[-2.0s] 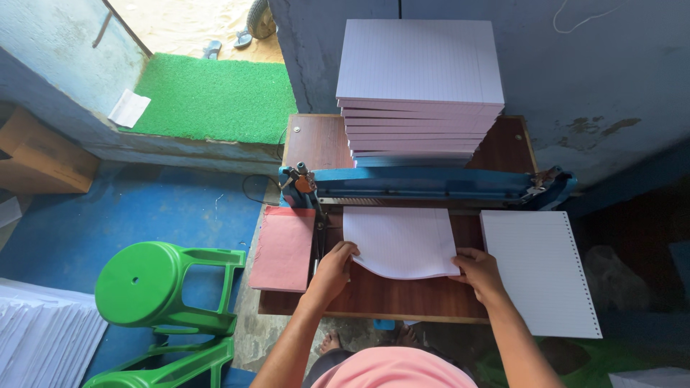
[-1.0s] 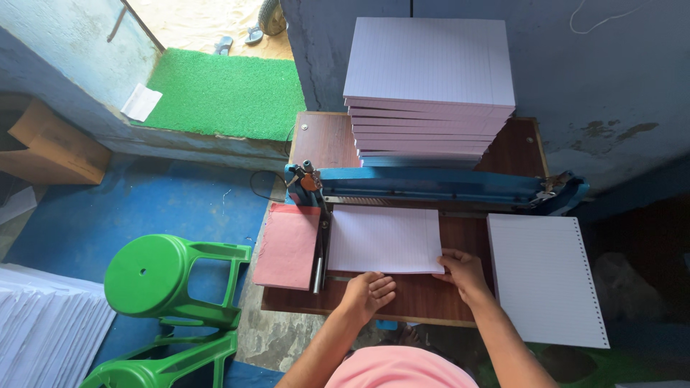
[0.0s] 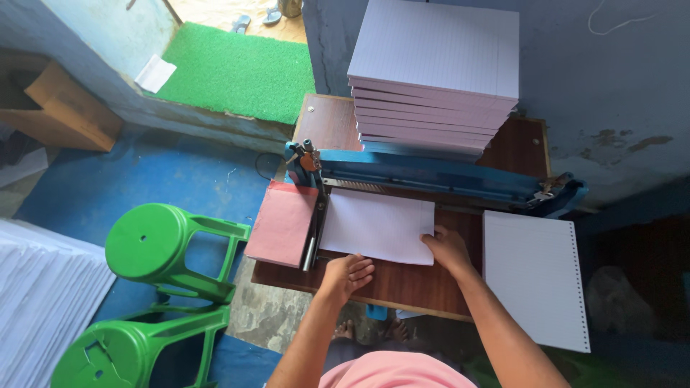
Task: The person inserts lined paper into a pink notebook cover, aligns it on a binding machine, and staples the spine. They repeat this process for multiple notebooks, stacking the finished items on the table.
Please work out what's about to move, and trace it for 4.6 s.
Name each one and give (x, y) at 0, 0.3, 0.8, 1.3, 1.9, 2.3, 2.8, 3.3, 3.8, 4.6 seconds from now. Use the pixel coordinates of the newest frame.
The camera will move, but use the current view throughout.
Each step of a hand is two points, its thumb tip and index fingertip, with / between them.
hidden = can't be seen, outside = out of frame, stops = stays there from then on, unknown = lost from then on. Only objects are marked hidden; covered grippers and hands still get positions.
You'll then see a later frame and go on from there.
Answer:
bundle of lined paper: (377, 226) (382, 228) (386, 231) (387, 230) (387, 230) (388, 231) (389, 232) (390, 238) (395, 230) (447, 218)
left hand: (357, 254)/(364, 256) (363, 257)/(368, 256) (369, 253)/(373, 260) (372, 265)/(377, 260) (372, 263)/(378, 260) (374, 265)/(378, 261) (368, 262)/(374, 262) (377, 288)/(376, 274) (381, 254)/(387, 244) (411, 211)/(414, 204)
right hand: (421, 236)/(429, 230) (421, 236)/(431, 232) (417, 237)/(437, 229) (415, 239)/(439, 229) (416, 240)/(440, 227) (417, 240)/(438, 229) (432, 238)/(437, 226) (438, 258)/(437, 250) (446, 247)/(444, 240) (476, 242)/(475, 228)

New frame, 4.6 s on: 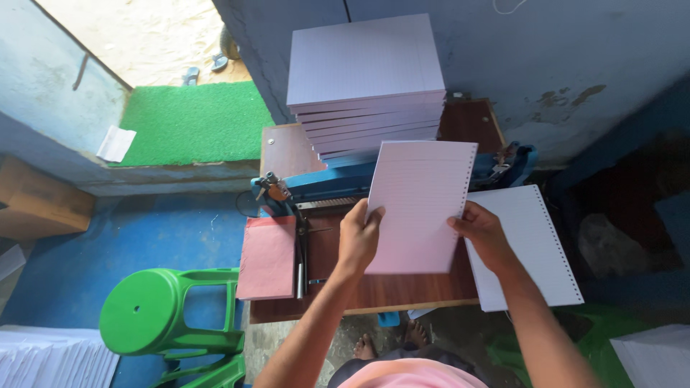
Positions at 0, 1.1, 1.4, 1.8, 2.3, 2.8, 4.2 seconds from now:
bundle of lined paper: (418, 207) (509, 253) (510, 253) (511, 252) (516, 249) stops
left hand: (382, 209)/(384, 202) (468, 249)/(459, 248) (471, 252)/(460, 243) (479, 250)/(458, 247) (492, 246)/(476, 245) (474, 239)/(461, 242) (345, 94)/(342, 85)
right hand: (452, 222)/(448, 209) (537, 251)/(546, 234) (539, 250)/(547, 236) (545, 226)/(550, 230) (552, 210)/(543, 221) (553, 199)/(545, 215) (408, 90)/(411, 82)

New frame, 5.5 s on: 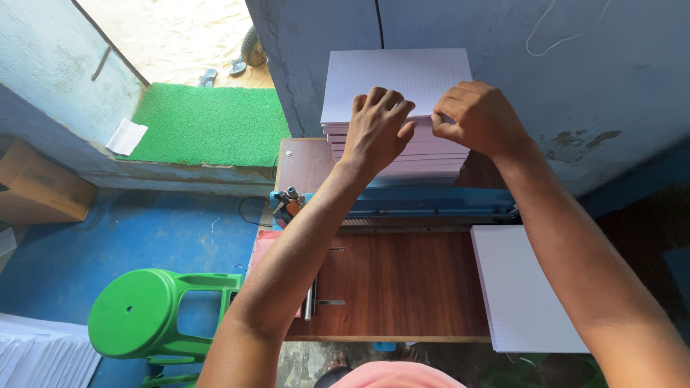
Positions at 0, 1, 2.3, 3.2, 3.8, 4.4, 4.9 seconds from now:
bundle of lined paper: (398, 84) (398, 89) (402, 97) (427, 74) (410, 230) (402, 252) (402, 251)
left hand: (411, 125)/(409, 106) (412, 133)/(407, 118) (383, 125)/(396, 113) (348, 76)/(339, 70) (352, 222)/(348, 214) (348, 257)/(347, 246) (347, 252)/(350, 248)
right hand: (436, 112)/(444, 114) (459, 117)/(457, 106) (482, 130)/(459, 112) (522, 63)/(522, 54) (476, 231)/(469, 223) (455, 252)/(453, 243) (458, 249)/(453, 241)

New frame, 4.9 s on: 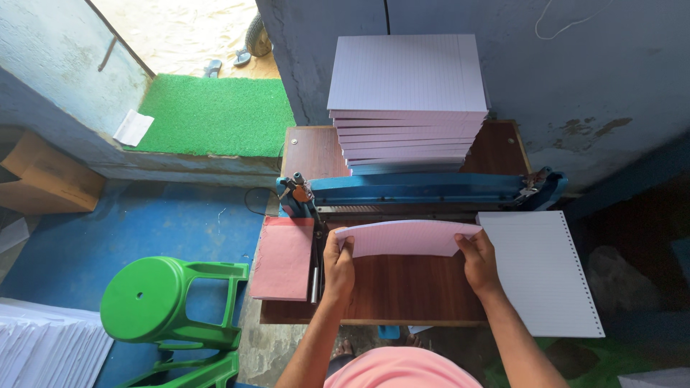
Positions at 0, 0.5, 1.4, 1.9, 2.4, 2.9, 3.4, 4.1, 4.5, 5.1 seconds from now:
bundle of lined paper: (404, 237) (407, 236) (408, 229) (403, 251) (400, 245) (385, 244) (379, 242) (380, 238) (384, 242) (386, 244)
left hand: (350, 238)/(354, 235) (346, 234)/(350, 231) (339, 240)/(346, 229) (350, 279)/(355, 270) (342, 276)/(350, 250) (377, 291)/(380, 287) (374, 277)/(378, 277) (362, 256)/(359, 264) (367, 265)/(364, 267) (370, 268)/(370, 269)
right hand: (459, 236)/(455, 228) (469, 230)/(466, 226) (475, 227)/(469, 227) (460, 264)/(457, 267) (455, 261)/(455, 252) (442, 261)/(438, 252) (434, 256)/(430, 247) (424, 241)/(425, 241) (424, 243)/(435, 237) (422, 250)/(437, 236)

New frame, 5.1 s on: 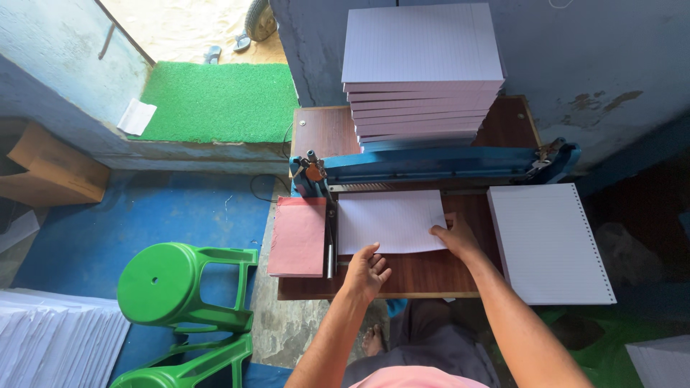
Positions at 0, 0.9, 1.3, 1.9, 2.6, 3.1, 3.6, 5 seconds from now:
bundle of lined paper: (390, 222) (390, 221) (390, 222) (390, 223) (403, 219) (442, 191) (485, 239) (539, 251)
left hand: (375, 244)/(375, 246) (374, 243)/(372, 252) (374, 243)/(371, 252) (378, 256)/(377, 254) (396, 249)/(406, 230) (406, 197)/(408, 186) (450, 230)/(450, 229) (494, 250)/(495, 242)
right hand: (425, 226)/(440, 213) (427, 227)/(442, 212) (431, 225)/(442, 213) (436, 224)/(437, 211) (454, 219)/(448, 215) (460, 206)/(457, 189) (524, 229)/(523, 219) (568, 233)/(571, 233)

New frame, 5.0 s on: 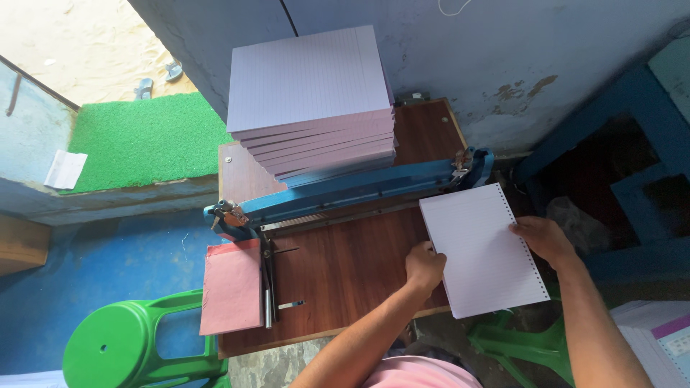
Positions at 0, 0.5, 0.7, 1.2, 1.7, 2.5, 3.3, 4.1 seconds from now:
left hand: (440, 257)/(441, 248) (464, 255)/(460, 253) (464, 256)/(461, 261) (459, 255)/(448, 255) (376, 207)/(378, 202) (233, 144)/(220, 112) (245, 92)/(242, 82) (201, 74)/(196, 61)
right hand: (510, 226)/(514, 223) (517, 211)/(510, 226) (517, 219)/(512, 214) (521, 207)/(511, 222) (486, 147)/(500, 136) (351, 128)/(350, 96) (344, 134)/(352, 98) (394, 53)/(404, 39)

